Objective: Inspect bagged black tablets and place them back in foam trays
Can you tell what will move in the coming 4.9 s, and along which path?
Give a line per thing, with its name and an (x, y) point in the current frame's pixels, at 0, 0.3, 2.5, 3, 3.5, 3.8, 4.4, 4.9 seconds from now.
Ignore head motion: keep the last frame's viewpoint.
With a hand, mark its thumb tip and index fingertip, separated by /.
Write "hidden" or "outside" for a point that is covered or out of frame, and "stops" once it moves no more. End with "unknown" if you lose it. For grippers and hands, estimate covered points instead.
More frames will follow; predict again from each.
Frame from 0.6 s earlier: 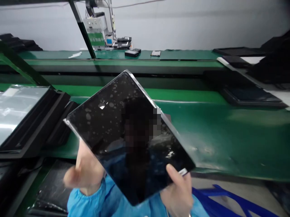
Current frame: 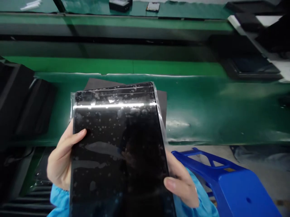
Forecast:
bagged black tablet with bubbly film: (120, 156) (119, 151) (119, 153) (120, 121) (105, 54) (107, 55) (105, 46) (105, 49)
left hand: (86, 130)/(81, 107) (84, 129)/(81, 106) (84, 127)/(77, 109) (69, 86)/(60, 57) outside (37, 19)/outside (42, 39)/outside (44, 41)/outside

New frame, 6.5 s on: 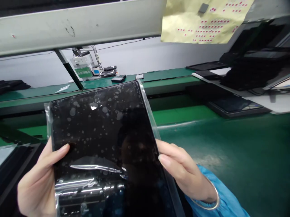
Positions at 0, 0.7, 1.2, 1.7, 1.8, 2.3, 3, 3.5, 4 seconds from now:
bagged black tablet with bubbly film: (108, 154) (113, 155) (116, 155) (118, 155) (118, 155) (119, 156) (119, 157) (120, 156) (110, 159)
left hand: (60, 145)/(62, 125) (73, 141)/(72, 125) (79, 140)/(78, 114) (80, 138)/(78, 119) (79, 137)/(77, 120) (81, 137)/(80, 116) (88, 136)/(85, 110) (88, 137)/(84, 109) (60, 153)/(64, 127)
right hand: (157, 152)/(139, 165) (158, 151)/(138, 159) (159, 155)/(136, 155) (157, 155)/(135, 148) (157, 155)/(136, 152) (156, 157)/(146, 171) (154, 166)/(134, 163) (155, 167)/(146, 176) (161, 166)/(146, 176)

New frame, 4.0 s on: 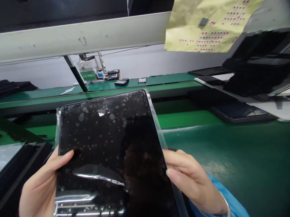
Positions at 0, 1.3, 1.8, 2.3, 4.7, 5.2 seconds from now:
bagged black tablet with bubbly film: (113, 160) (110, 161) (110, 160) (113, 161) (157, 193) (216, 172)
flat dark gray foam pad: hidden hidden hidden hidden (107, 175) (158, 166)
right hand: (163, 168)/(148, 179) (163, 170)/(148, 181) (163, 169)/(148, 181) (159, 161)/(139, 160) outside/(97, 205) (188, 210)/(172, 190)

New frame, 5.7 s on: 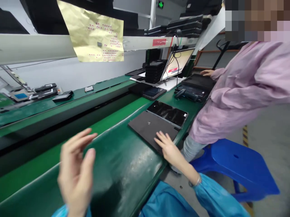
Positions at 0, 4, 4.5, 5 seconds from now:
bagged black tablet with bubbly film: (168, 113) hidden hidden (154, 120)
flat dark gray foam pad: (153, 130) (148, 135) stops

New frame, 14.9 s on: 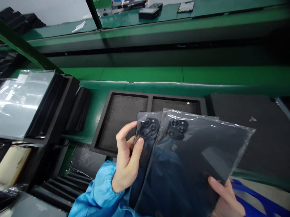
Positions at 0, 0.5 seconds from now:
left hand: (142, 140)/(134, 120) (149, 145)/(160, 138)

